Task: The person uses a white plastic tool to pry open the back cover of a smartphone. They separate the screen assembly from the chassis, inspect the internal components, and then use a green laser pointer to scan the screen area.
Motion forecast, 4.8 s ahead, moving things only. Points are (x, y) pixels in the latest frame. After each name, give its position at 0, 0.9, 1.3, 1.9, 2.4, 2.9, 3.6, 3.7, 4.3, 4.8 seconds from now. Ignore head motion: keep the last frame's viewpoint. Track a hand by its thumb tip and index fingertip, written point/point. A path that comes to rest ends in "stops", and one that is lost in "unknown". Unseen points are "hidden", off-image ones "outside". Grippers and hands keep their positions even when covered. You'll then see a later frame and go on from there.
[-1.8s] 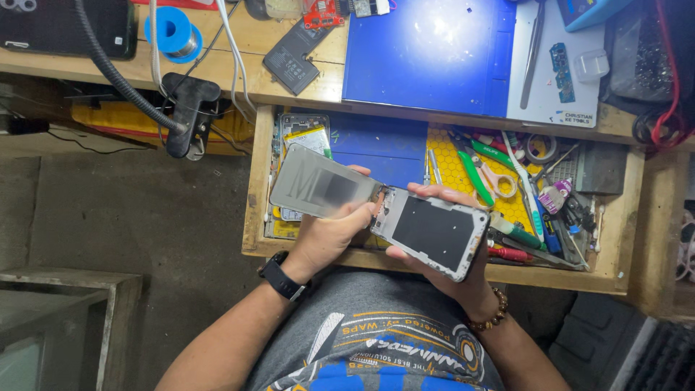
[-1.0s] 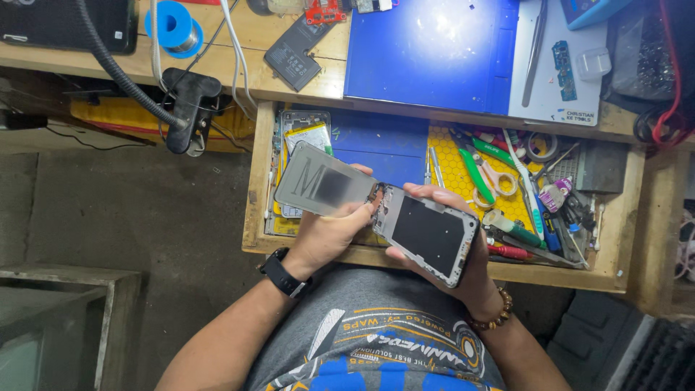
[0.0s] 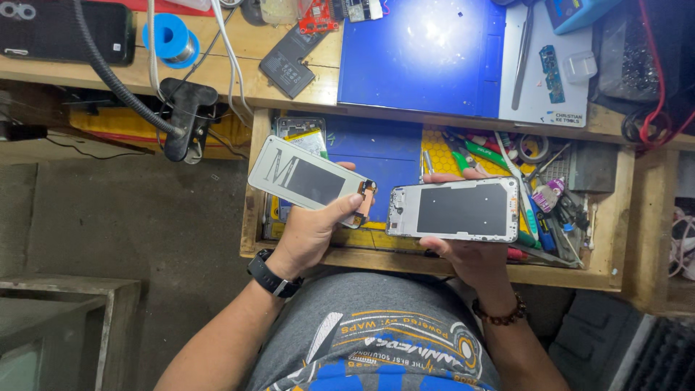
phone screen panel, grey back marked M: (309, 180) (295, 170) (309, 172) (331, 180) (335, 183) (333, 184) (327, 172) (330, 169) (326, 165) (327, 159)
phone chassis with circuit boards: (453, 210) (427, 184) (407, 191) (409, 186) (408, 173) stops
left hand: (354, 197)/(351, 168) (326, 193)/(311, 172) (312, 181)/(317, 167) (330, 190)/(332, 184) (319, 185)/(323, 203) (319, 187)/(324, 204) (340, 218)/(333, 172) (346, 226)/(336, 180) (344, 218)/(333, 178) (346, 216)/(334, 171)
right hand: (419, 242)/(462, 178) (427, 201)/(434, 162) (410, 191)/(414, 154) (412, 189)/(432, 162) (370, 231)/(370, 209) (361, 234)/(358, 226) (371, 213)/(370, 204) (371, 211)/(372, 202) (360, 219)/(365, 201) (363, 214)/(370, 190)

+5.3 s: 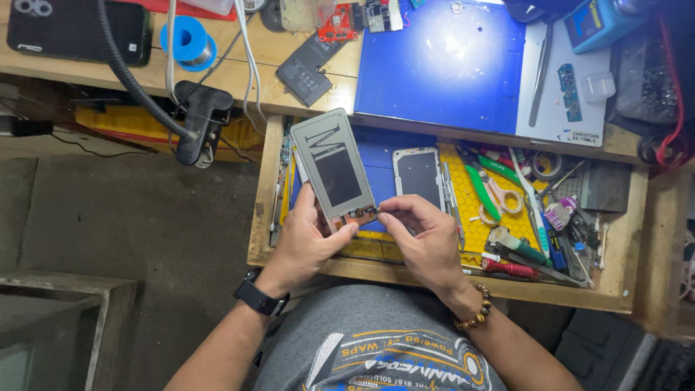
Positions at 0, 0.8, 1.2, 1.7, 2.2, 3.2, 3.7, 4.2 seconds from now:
phone screen panel, grey back marked M: (333, 168) (426, 163) (422, 167) (402, 171) (397, 172) (327, 140) (326, 139) (349, 148)
phone chassis with circuit boards: (418, 181) (418, 181) (418, 181) (418, 181) (418, 181) (414, 197) (432, 197) (434, 154)
left hand: (353, 225)/(342, 180) (402, 239)/(395, 201) (371, 219)/(367, 200) (370, 219)/(375, 214) (367, 218)/(371, 214) (324, 202)/(327, 193) (323, 202)/(326, 194) (332, 206)/(336, 195)
right hand: (384, 218)/(382, 207) (403, 227)/(399, 207) (417, 212)/(404, 201) (407, 210)/(395, 191) (404, 213)/(396, 190) (398, 239)/(441, 198) (456, 230)/(435, 193) (464, 178)/(429, 159)

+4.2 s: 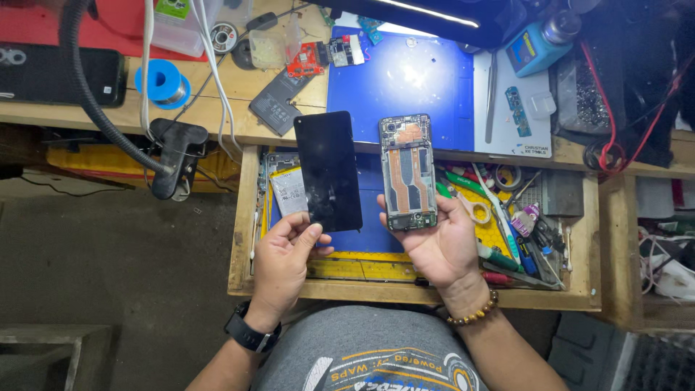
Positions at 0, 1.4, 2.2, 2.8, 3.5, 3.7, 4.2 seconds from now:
phone screen panel, grey back marked M: (328, 172) (327, 166) (349, 179) (342, 190) (333, 190) stops
phone chassis with circuit boards: (408, 172) (382, 168) stops
left hand: (316, 229)/(319, 217) (313, 224)/(315, 213) (332, 241)/(327, 232) (341, 253)/(329, 232) (319, 239)/(320, 217) (318, 242)/(320, 219) (312, 241)/(318, 214)
right hand: (438, 192)/(405, 176) (380, 207)/(409, 174) (353, 274)/(358, 221) (355, 240)/(354, 215) (356, 241)/(352, 204) (357, 241)/(351, 204) (361, 237)/(354, 205)

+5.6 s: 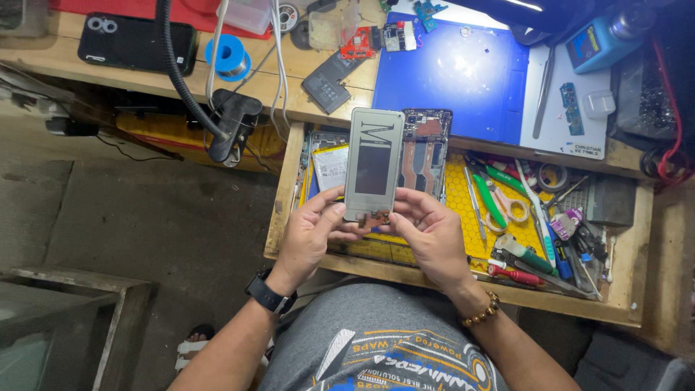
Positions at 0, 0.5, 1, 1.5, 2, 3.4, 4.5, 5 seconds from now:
phone screen panel, grey back marked M: (374, 167) (367, 165) (367, 165) (359, 161) (358, 163) (364, 166) (364, 166) (360, 161)
right hand: (393, 215)/(388, 191) (394, 211)/(385, 190) (401, 208)/(385, 194) (398, 235)/(387, 214) (399, 234)/(386, 211) (400, 168)/(393, 122) (403, 218)/(390, 178) (439, 194)/(447, 182)

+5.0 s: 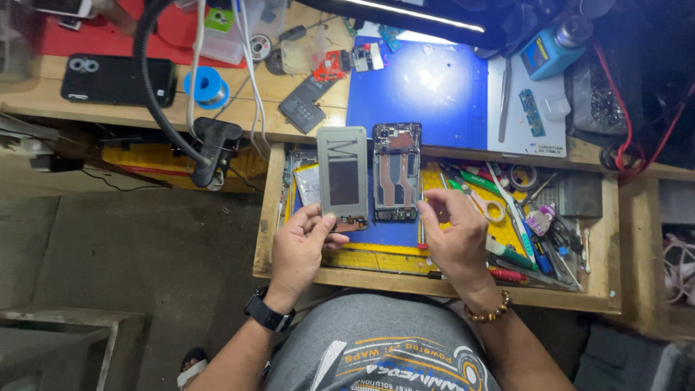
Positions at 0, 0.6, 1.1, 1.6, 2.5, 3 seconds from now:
phone screen panel, grey back marked M: (343, 178) (323, 173) (252, 157) (252, 163) (350, 181) (382, 196)
silver plastic phone midframe: hidden hidden (307, 230) (304, 231) (317, 221) (323, 216)
left hand: (330, 218)/(334, 207) (318, 214)/(324, 205) (259, 206)/(266, 191) (256, 212)/(262, 194) (332, 225)/(340, 212) (109, 137)/(115, 144)
right hand: (420, 204)/(426, 192) (368, 200)/(408, 182) (370, 211)/(402, 182) (294, 259)/(305, 199) (369, 230)/(366, 195) (386, 235)/(387, 210)

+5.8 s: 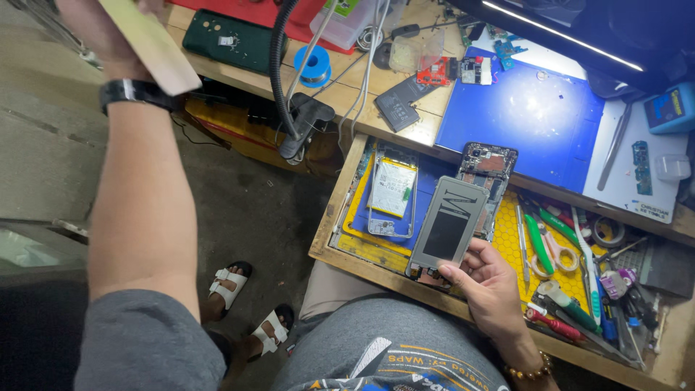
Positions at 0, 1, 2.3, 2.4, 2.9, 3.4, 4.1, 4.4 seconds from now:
phone back cover, yellow-pink outside and black inside: (150, 41) (216, 115) (230, 122) (230, 123) (228, 122) (200, 49) (223, 19) (227, 17)
left hand: outside (146, 84)/(207, 53) (175, 94)/(225, 64) (175, 95)/(226, 66) (175, 92)/(223, 63) (145, 9)/outside (184, 5)/(176, 2) (172, 7)/(177, 9)

